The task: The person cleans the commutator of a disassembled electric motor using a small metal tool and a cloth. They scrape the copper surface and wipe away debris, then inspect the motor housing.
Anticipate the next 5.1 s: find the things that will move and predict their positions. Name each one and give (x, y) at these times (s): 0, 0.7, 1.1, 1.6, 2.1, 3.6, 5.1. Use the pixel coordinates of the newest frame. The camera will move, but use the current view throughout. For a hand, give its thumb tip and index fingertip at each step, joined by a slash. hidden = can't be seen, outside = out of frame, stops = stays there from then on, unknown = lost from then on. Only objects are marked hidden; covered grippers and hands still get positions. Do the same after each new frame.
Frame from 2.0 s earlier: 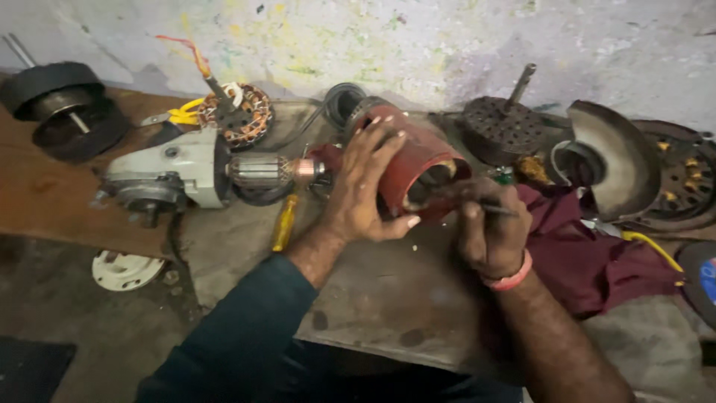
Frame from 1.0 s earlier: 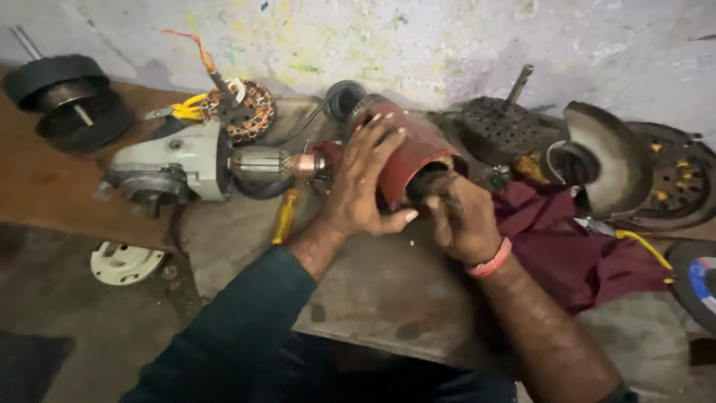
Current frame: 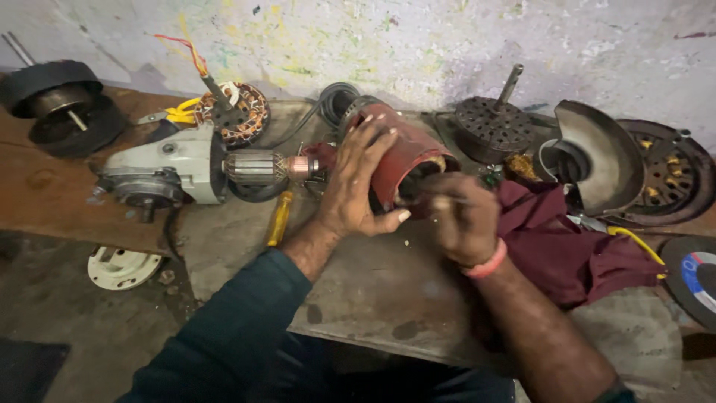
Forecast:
red motor housing with black handle: (394, 151) (397, 154) (399, 159) (406, 158) (404, 157) (399, 132) (397, 137)
thin metal scraping tool: (439, 201) (460, 201) (547, 214) (485, 239) (568, 213) (444, 203) hidden
left hand: (409, 210)/(392, 133) (410, 211)/(393, 134) (412, 211)/(396, 136) (422, 223)/(451, 149) (419, 225)/(460, 159) (436, 165)/(440, 126) (436, 170)/(438, 129)
right hand: (439, 196)/(437, 187) (452, 194)/(443, 186) (561, 225)/(548, 216) (482, 248)/(496, 244) (573, 251)/(596, 222) (441, 211)/(440, 198) (448, 194)/(454, 188)

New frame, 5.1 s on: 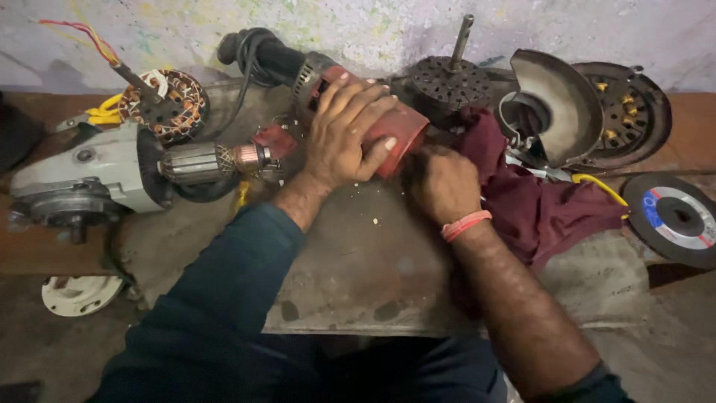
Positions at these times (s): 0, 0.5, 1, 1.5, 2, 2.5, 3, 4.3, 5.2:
red motor housing with black handle: (347, 112) (348, 110) (348, 109) (348, 109) (346, 108) (347, 111) (349, 109) (353, 107) (337, 131)
thin metal scraping tool: hidden hidden hidden hidden (410, 178) (418, 164) (415, 162) hidden hidden
left hand: (393, 142)/(389, 98) (392, 144)/(390, 99) (396, 144)/(391, 100) (394, 144)/(390, 99) (395, 142)/(391, 98) (394, 144)/(390, 100) (395, 144)/(393, 99) (403, 132)/(396, 98) (381, 137)/(377, 110)
right hand: (411, 167)/(416, 159) (408, 180)/(417, 174) (411, 179)/(415, 170) (427, 176)/(423, 162) (409, 185)/(408, 173) (420, 169)/(419, 159) (425, 170)/(421, 161) (412, 170)/(420, 161) (401, 208)/(398, 197)

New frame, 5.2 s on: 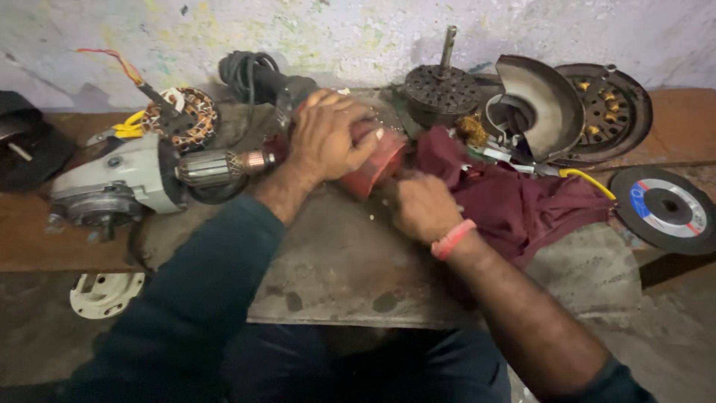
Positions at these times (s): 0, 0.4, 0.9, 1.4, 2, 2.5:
thin metal scraping tool: hidden (384, 198) (391, 187) (386, 198) (386, 194) (394, 185)
right hand: (397, 203)/(394, 193) (391, 201)/(386, 194) (402, 194)/(402, 189) (389, 205)/(392, 200) (393, 198)/(387, 190) (403, 186)/(402, 180)

